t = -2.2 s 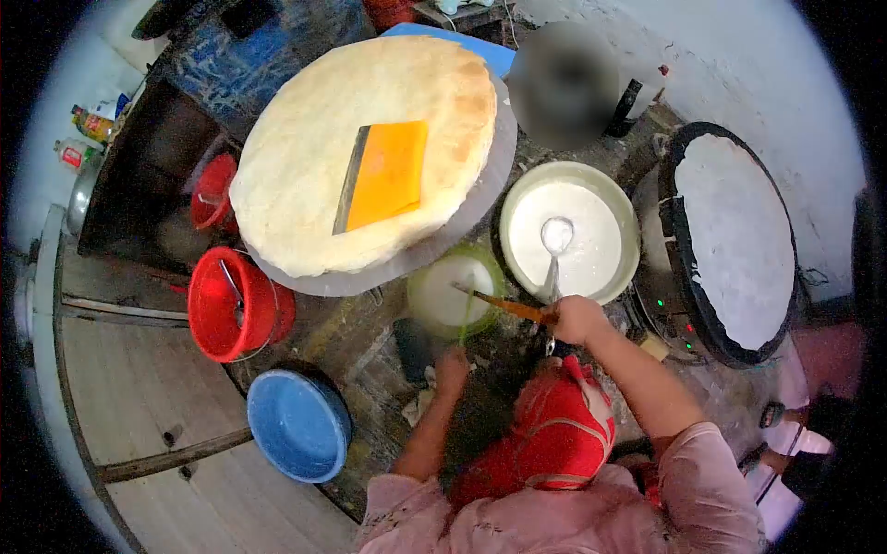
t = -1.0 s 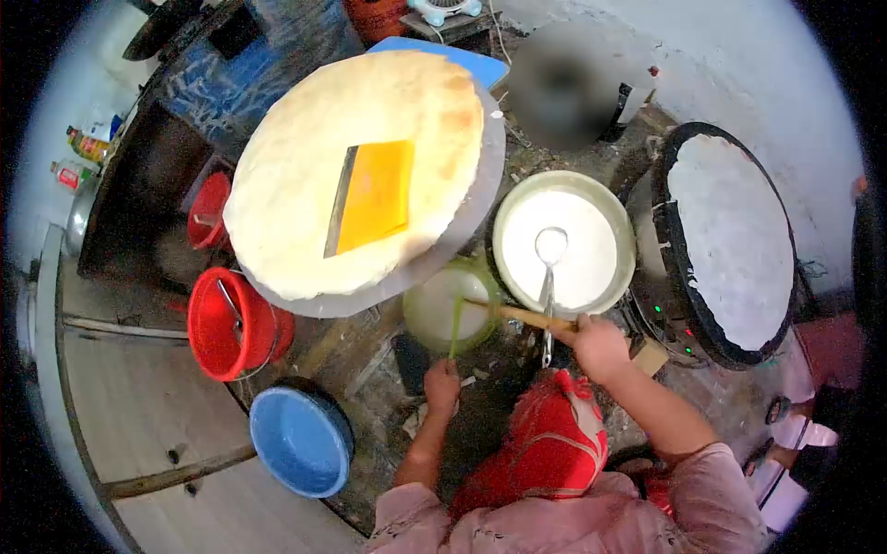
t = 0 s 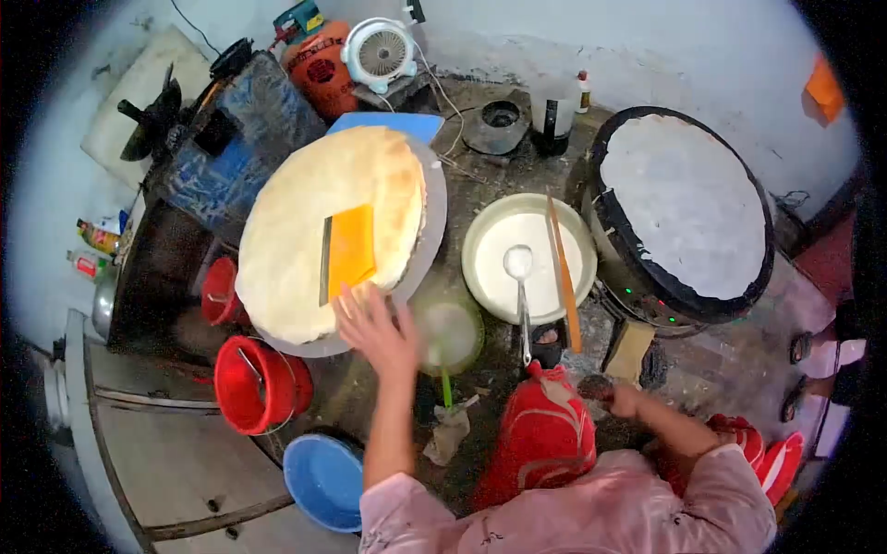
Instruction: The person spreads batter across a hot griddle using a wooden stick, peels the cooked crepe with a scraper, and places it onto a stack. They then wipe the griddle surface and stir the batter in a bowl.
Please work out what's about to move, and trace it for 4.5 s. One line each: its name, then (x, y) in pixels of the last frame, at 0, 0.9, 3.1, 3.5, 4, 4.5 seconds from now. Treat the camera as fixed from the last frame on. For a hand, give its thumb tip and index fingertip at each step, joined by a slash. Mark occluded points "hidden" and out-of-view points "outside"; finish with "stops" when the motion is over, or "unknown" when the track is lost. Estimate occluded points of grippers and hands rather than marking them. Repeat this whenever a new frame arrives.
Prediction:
orange scraper with metal blade: (348, 251) (602, 349) hidden (609, 327) (785, 272) (664, 349)
left hand: (404, 305)/(369, 286) (658, 407)/(671, 379) unknown
right hand: (603, 409)/(600, 401) (692, 370)/(690, 353) unknown

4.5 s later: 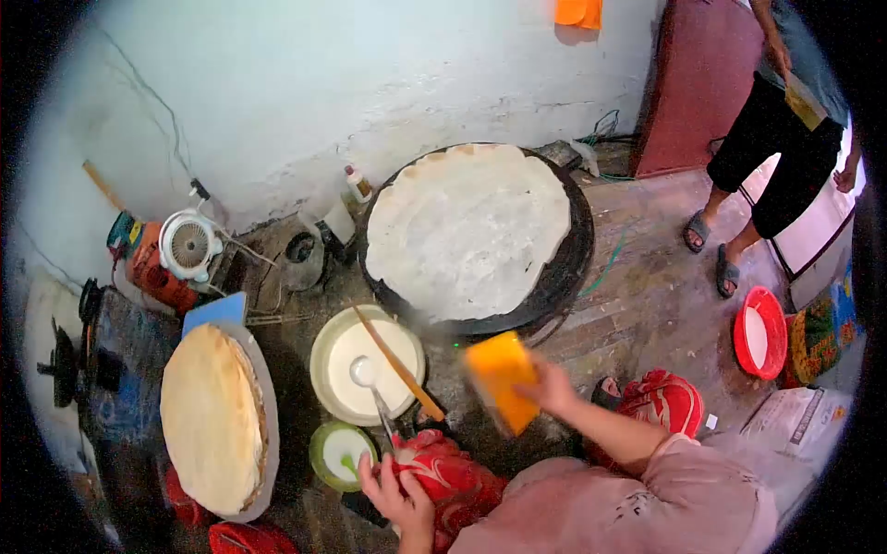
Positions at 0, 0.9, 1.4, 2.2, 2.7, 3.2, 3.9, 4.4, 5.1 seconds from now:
orange scraper with metal blade: (502, 379) (391, 317) (349, 255) (386, 302) (371, 296) (531, 339) (486, 301) (457, 330) (425, 293)
large thin crepe: (468, 231) (468, 231) (468, 231) (468, 231) (468, 231) (468, 231) (471, 222) (468, 218) (467, 206)
left hand: (403, 473)/(386, 460) (377, 487)/(360, 473) (385, 483)/(366, 465) (384, 482)/(363, 463) (381, 479)/(377, 464) (403, 391)/(397, 369) (454, 290)/(452, 286) (430, 264)/(427, 262) (425, 220)/(421, 215)
right hand: (525, 375)/(532, 348) (411, 330)/(406, 323) (370, 274)/(371, 269) (403, 315)/(401, 312) (402, 313)/(395, 299) (566, 346)/(551, 333) (504, 321)/(497, 316) (476, 338)/(470, 331) (417, 306)/(417, 302)

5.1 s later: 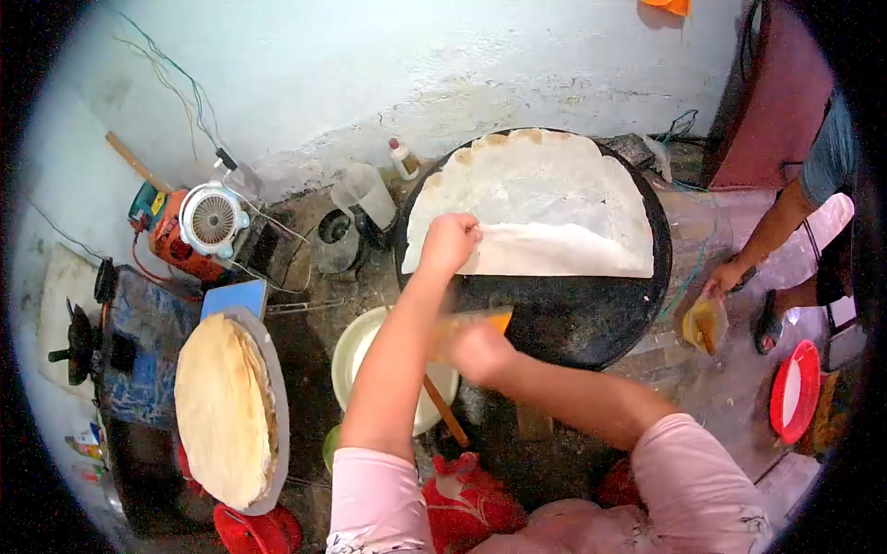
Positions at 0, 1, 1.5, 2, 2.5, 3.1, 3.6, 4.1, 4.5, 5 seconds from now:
orange scraper with metal blade: (468, 330) (588, 370) (581, 354) (551, 216) (641, 189) (692, 342) (617, 375) (448, 298) (121, 288) (330, 464)
large thin crepe: (529, 211) (537, 236) (536, 198) (546, 165) (551, 142) (524, 262) (454, 298) (342, 360) (165, 266) (229, 409)
left hand: (479, 234)/(474, 226) (491, 348)/(495, 312) (518, 247)/(512, 247) (542, 130)/(536, 128) (535, 141)/(542, 132) (446, 341)/(443, 343) (309, 285)/(299, 288) (179, 372)/(175, 376) (85, 338)/(86, 330) (225, 503)/(219, 491)
right hand: (457, 345)/(457, 339) (622, 393)/(613, 378) (607, 370)/(601, 356) (508, 224)/(508, 221) (659, 207)/(658, 205) (721, 347)/(711, 323) (623, 313)/(633, 264) (387, 224)/(389, 213) (41, 236)/(44, 218) (274, 435)/(262, 421)

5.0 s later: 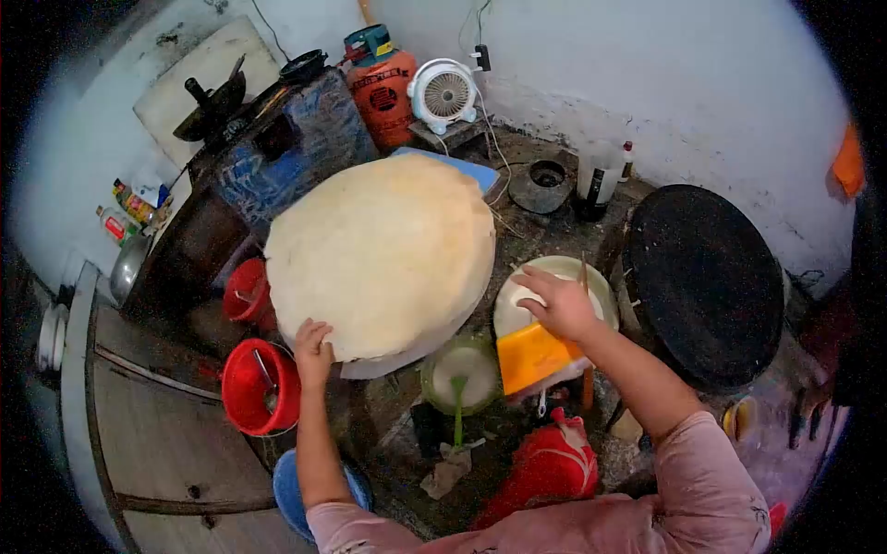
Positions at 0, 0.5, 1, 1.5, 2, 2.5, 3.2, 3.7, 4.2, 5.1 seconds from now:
orange scraper with metal blade: (541, 357) (577, 330) (461, 260) (437, 251) stops
clear plastic oil bowl: (739, 417) (739, 417) (739, 417) (739, 417) (739, 417) (739, 417) (740, 421) (753, 443) (761, 429) (594, 374)
wooden-handled brush: (742, 427) (742, 427) (742, 427) (742, 427) (742, 427) (742, 427) (742, 427) (749, 454) (757, 438) (609, 382)
left hand: (319, 345)/(326, 329) (308, 333)/(303, 321) (388, 268)/(383, 254) (358, 311)/(325, 304) (370, 333)/(358, 320) (643, 436)/(641, 419) (693, 422)/(692, 412) (699, 434)/(704, 419) (737, 445)/(732, 430) (571, 400)/(571, 385)
right hand: (527, 300)/(524, 280) (590, 289)/(583, 301) (478, 244)/(472, 247) (468, 265)/(468, 255) (731, 410)/(723, 414) (729, 463)/(723, 467) (730, 441)/(729, 443) (745, 468)/(747, 471) (774, 441)/(779, 442) (617, 390)/(626, 376)

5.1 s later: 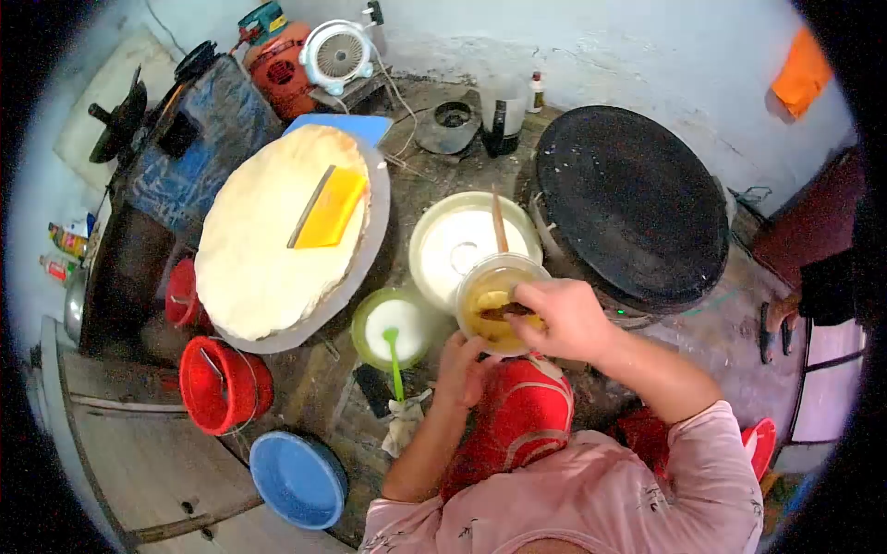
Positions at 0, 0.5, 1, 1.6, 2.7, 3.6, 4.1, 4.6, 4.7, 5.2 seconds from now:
clear plastic oil bowl: (502, 305) (457, 288) (428, 270) (437, 266) (694, 300) (696, 465) (675, 484) stops
wooden-handled brush: (507, 312) (485, 262) (482, 188) (495, 185) (737, 332) (701, 479) (680, 494) stops
left hand: (481, 336)/(483, 320) (444, 319)/(446, 306) (421, 301)/(423, 286) (424, 295)/(429, 285) (658, 330)/(653, 309) (656, 379)/(649, 363) (658, 398)/(651, 376) (614, 451)/(601, 411) (579, 449)/(568, 417) (424, 435)/(415, 431)
right hand: (518, 319)/(526, 302) (511, 257)/(511, 251) (521, 182)/(514, 183) (532, 184)/(527, 183) (700, 339)/(696, 341) (677, 479)/(679, 477) (655, 484)/(649, 484) (625, 468)/(624, 465) (641, 467)/(639, 464) (747, 422)/(756, 406)

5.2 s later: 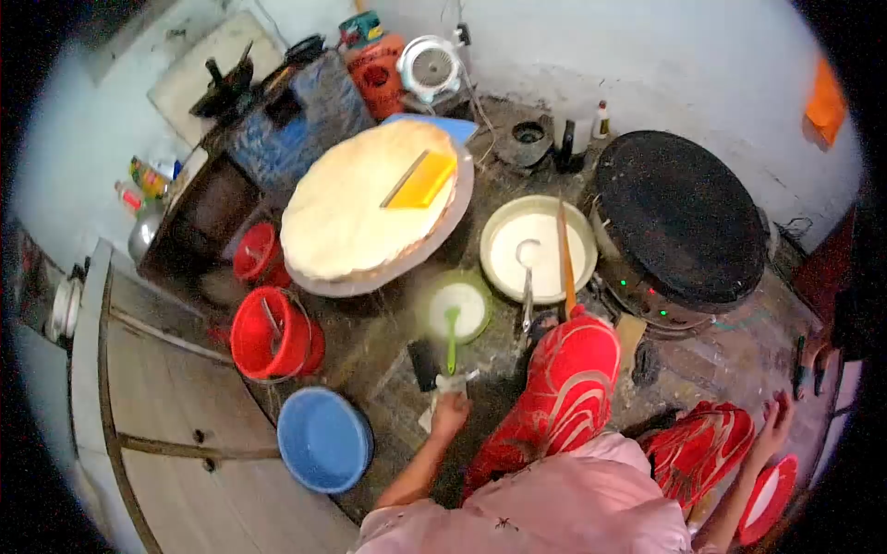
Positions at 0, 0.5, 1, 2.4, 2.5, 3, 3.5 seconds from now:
beige cloth rag: (441, 402) (445, 400) (458, 407) hidden hidden outside (555, 500)
left hand: (468, 400)/(459, 397) (464, 410)/(443, 396) (437, 412)/(447, 389) outside/(726, 549) unknown
right hand: (776, 408)/(785, 394) (652, 412)/(652, 402) (620, 410)/(613, 397) outside/(628, 541) outside/(624, 542) (626, 541)/(606, 519) outside

